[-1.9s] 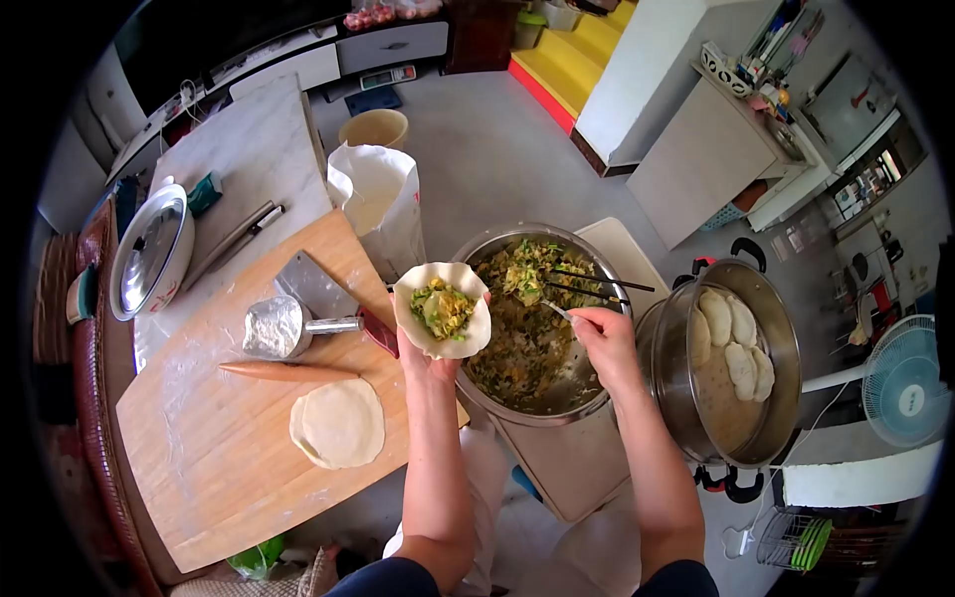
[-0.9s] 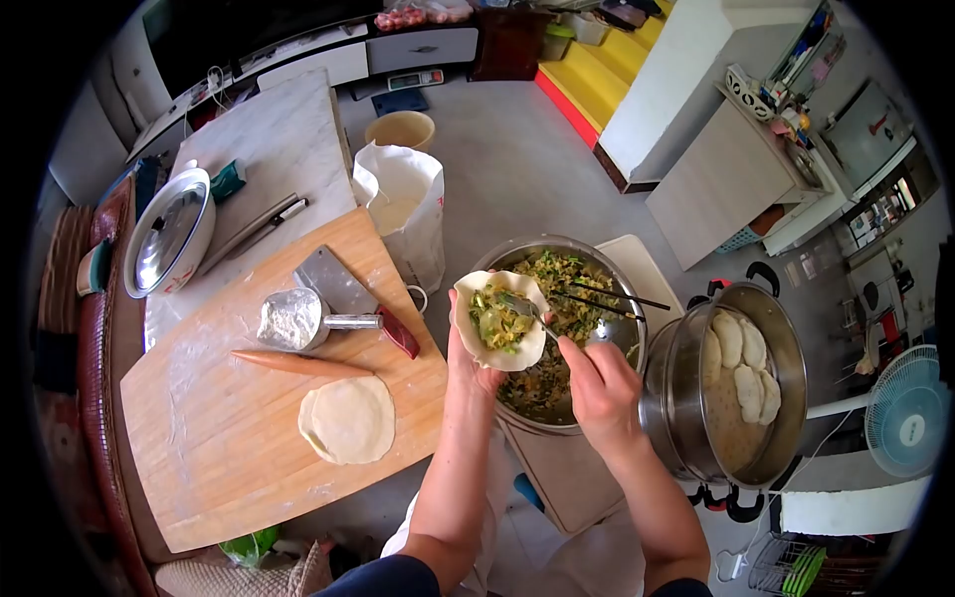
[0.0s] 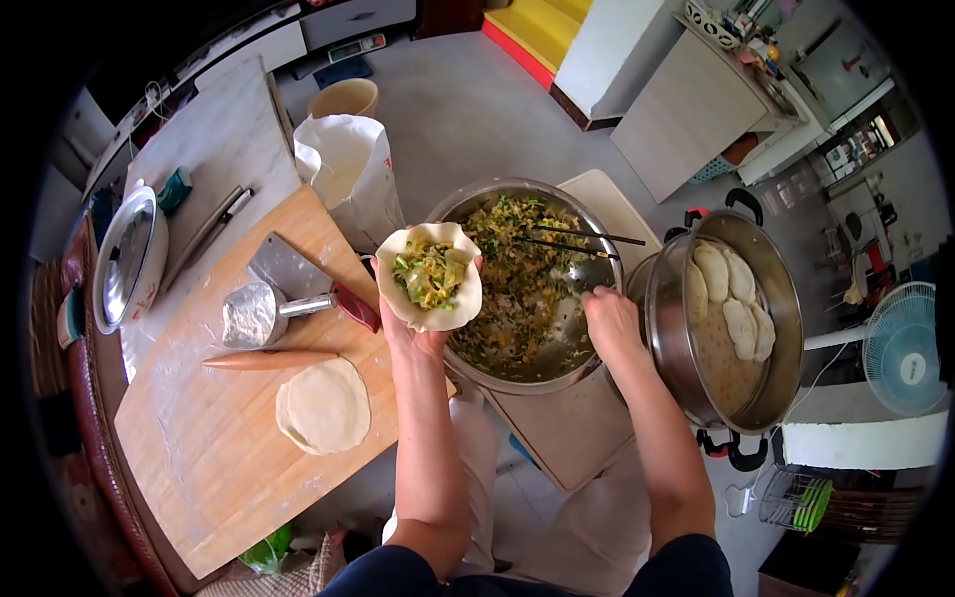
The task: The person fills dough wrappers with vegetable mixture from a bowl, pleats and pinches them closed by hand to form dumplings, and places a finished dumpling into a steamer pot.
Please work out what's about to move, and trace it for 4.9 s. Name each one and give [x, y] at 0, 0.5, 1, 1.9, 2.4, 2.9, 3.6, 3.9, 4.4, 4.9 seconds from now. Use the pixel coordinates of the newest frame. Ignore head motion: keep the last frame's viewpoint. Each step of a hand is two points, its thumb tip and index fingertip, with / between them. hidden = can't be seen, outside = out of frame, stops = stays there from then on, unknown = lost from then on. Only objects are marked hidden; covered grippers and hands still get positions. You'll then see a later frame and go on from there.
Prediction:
dough wrapper with vegetable filling: [428, 276] [423, 277] [421, 278] [429, 279] [453, 279] [453, 278] [520, 293] stops
metal spoon: [579, 291] [562, 325] [562, 332] [527, 271] [487, 284] [547, 331] hidden hidden hidden hidden
left hand: [386, 253]/[416, 229] [386, 253]/[412, 232] [386, 253]/[410, 233] [372, 259]/[411, 230] [398, 254]/[438, 231] [398, 252]/[439, 226] [468, 250]/[520, 241] [471, 253]/[538, 252] [466, 254]/[533, 251] [459, 255]/[526, 247]
right hand: [596, 307]/[593, 308] [569, 346]/[567, 347] [581, 331]/[578, 331] [581, 297]/[567, 287] [548, 315]/[531, 295] [567, 333]/[559, 314] [546, 325]/[550, 314] [550, 320]/[564, 286] [542, 325]/[551, 277] [547, 330]/[551, 315]

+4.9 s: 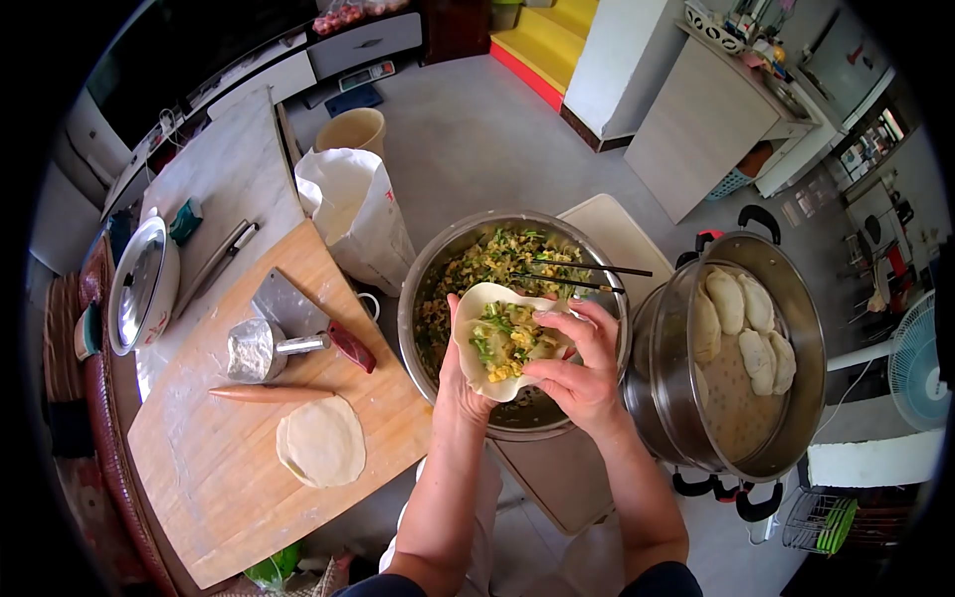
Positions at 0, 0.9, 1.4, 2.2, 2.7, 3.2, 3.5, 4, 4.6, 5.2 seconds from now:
dough wrapper with vegetable filling: [507, 340] [518, 340] [516, 341] [518, 343] [526, 352] [529, 351] [539, 338] [490, 358] [487, 351] [480, 337]
left hand: [443, 297]/[513, 288] [453, 303]/[526, 301] [456, 302]/[530, 301] [461, 306]/[542, 304] [470, 312]/[546, 317] [471, 314]/[543, 316] [457, 310]/[559, 299] [534, 419]/[513, 302] [509, 375]/[519, 303] [515, 361]/[511, 294]
right hand: [534, 378]/[534, 364] [544, 370]/[553, 332] [543, 370]/[552, 358] [556, 347]/[565, 340] [563, 346]/[571, 340] [569, 342]/[570, 328] [585, 330]/[588, 322] [552, 327]/[551, 320] [550, 352]/[552, 315] [530, 328]/[532, 314]

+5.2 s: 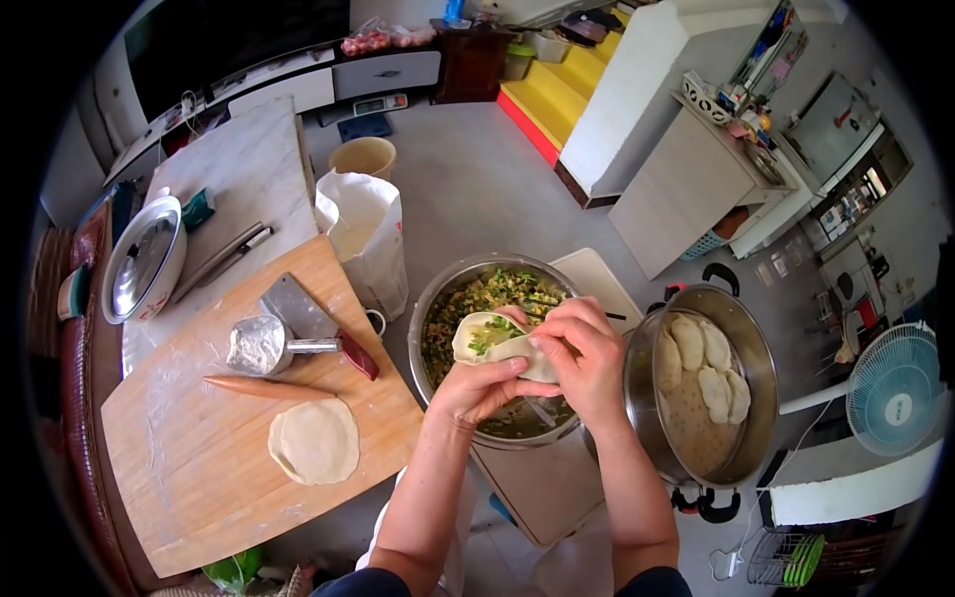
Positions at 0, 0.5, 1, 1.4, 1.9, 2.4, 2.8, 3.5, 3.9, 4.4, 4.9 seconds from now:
dough wrapper with vegetable filling: [498, 345] [499, 342] [503, 339] [505, 337] [510, 342] [526, 341] [534, 354] [519, 349] [517, 346] [555, 372] [560, 370]
left hand: [525, 364]/[522, 315] [510, 358]/[509, 310] [505, 354]/[501, 306] [504, 353]/[497, 301] [512, 358]/[505, 311] [519, 356]/[511, 308] [555, 376]/[547, 329] [526, 377]/[512, 320] [525, 372]/[507, 314] [574, 401]/[571, 345] [538, 405]/[547, 338]
right hand: [536, 341]/[540, 329] [558, 352]/[564, 328] [584, 331]/[591, 309] [561, 361]/[566, 352] [575, 355]/[590, 323] [548, 382]/[553, 369] [549, 382]/[554, 351] [571, 381]/[576, 343] [534, 402]/[556, 361] [564, 409]/[557, 330] [574, 403]/[567, 333]

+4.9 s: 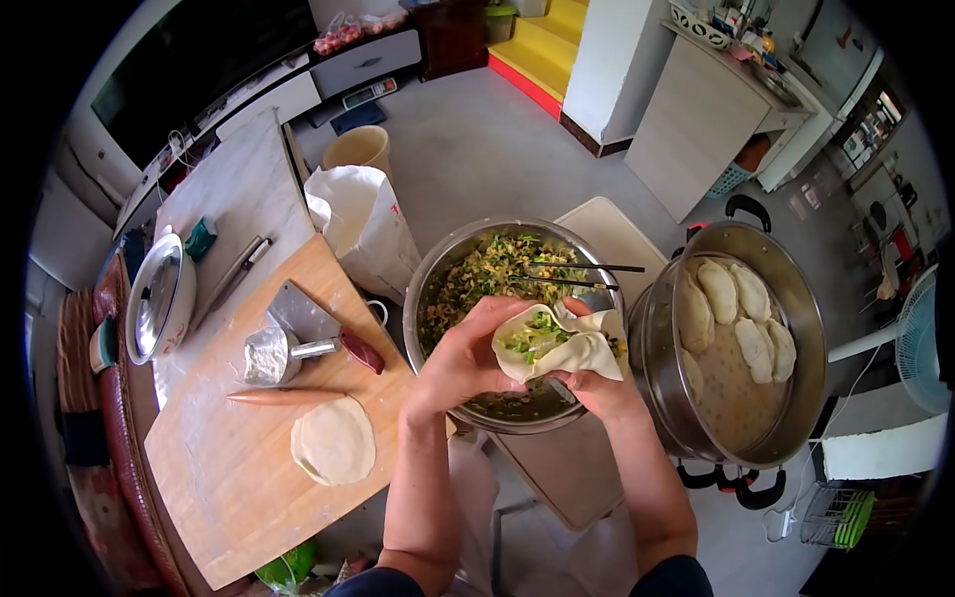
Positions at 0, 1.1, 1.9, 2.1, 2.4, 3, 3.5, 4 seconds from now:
dough wrapper with vegetable filling: [557, 345] [573, 340] [578, 336] [576, 335] [572, 343] [580, 342] stops
left hand: [530, 390]/[535, 310] [526, 342]/[523, 317] [522, 330]/[521, 321] [523, 342]/[509, 293] [563, 404]/[547, 292] [569, 373]/[559, 343] [561, 351]/[555, 335] [555, 340]/[548, 328]
right hand: [574, 384]/[566, 299] [583, 368]/[574, 297] [585, 366]/[578, 297] [585, 368]/[580, 299] [568, 376]/[572, 314] [567, 367]/[574, 316] stops

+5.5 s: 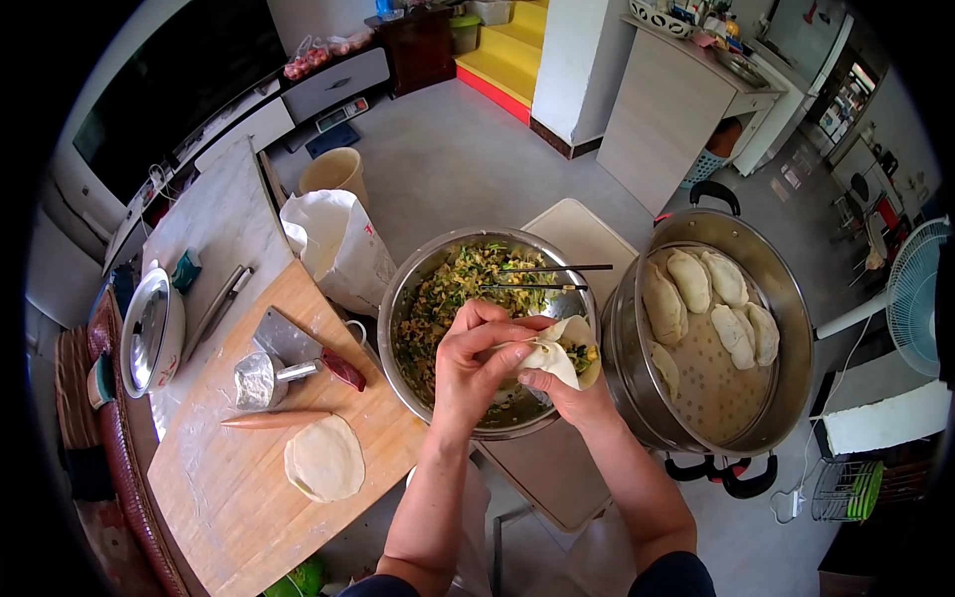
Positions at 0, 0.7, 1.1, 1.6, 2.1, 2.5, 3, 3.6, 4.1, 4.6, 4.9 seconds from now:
dough wrapper with vegetable filling: [557, 354] [547, 350] [549, 340] [540, 344] [541, 345] [548, 339] [549, 339] [554, 337] [554, 335] [559, 332] [532, 336]
left hand: [534, 355]/[531, 331] [547, 372]/[527, 312] [487, 363]/[488, 312] [493, 355]/[489, 312] [495, 346]/[494, 319] [505, 350]/[487, 323] [509, 342]/[504, 330] [504, 346]/[504, 331] [499, 333]/[487, 326] [511, 372]/[499, 321] [491, 352]/[478, 332]
right hand: [522, 375]/[529, 323] [529, 372]/[533, 324] [556, 362]/[550, 303] [555, 365]/[544, 308] [556, 367]/[543, 309] [557, 354]/[548, 301] [558, 354]/[547, 300] [566, 348]/[553, 298] [564, 346]/[554, 299] [565, 344]/[559, 295] [533, 350]/[528, 303]

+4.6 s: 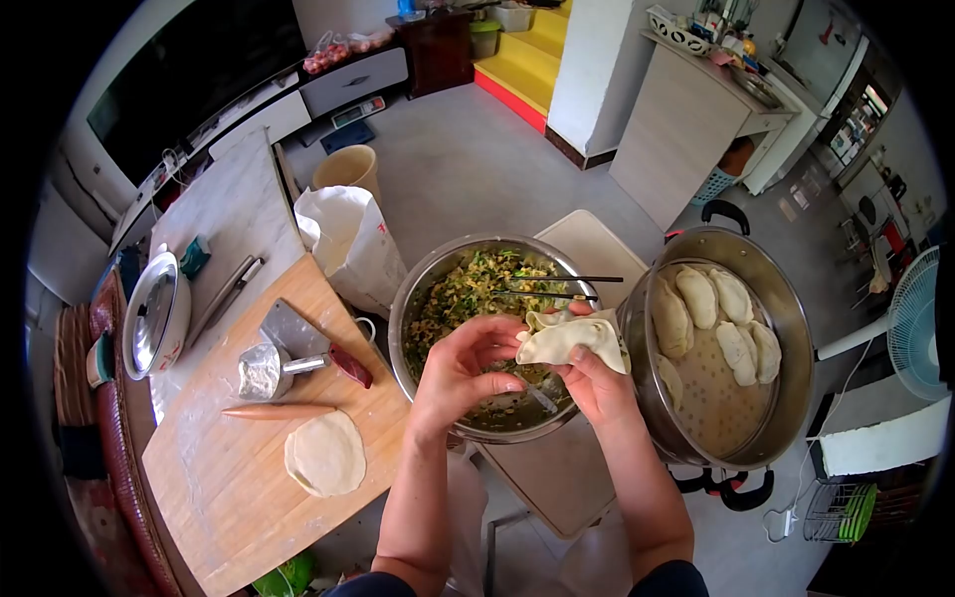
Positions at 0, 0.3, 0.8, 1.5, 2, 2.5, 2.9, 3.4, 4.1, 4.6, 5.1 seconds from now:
dough wrapper with vegetable filling: [571, 340] [544, 343] [533, 348] [541, 347] [538, 348] [547, 348] [544, 347] [535, 364] [536, 367] [535, 359] [513, 346]
left hand: [523, 377]/[514, 326] [504, 356]/[492, 336] [491, 351]/[488, 328] [503, 350]/[495, 337] [502, 350]/[496, 329] [513, 343]/[506, 328] [520, 354]/[503, 316] [537, 396]/[526, 321] [536, 387]/[539, 344] [523, 381]/[523, 336] [506, 373]/[499, 322]
right hand: [577, 352]/[573, 304] [545, 356]/[541, 310] [529, 366]/[528, 317] [526, 361]/[532, 315] [527, 365]/[531, 318] [528, 361]/[534, 311] [526, 364]/[535, 318] [506, 390]/[513, 342] [514, 390]/[520, 342] [525, 393]/[529, 339] [552, 444]/[546, 439]

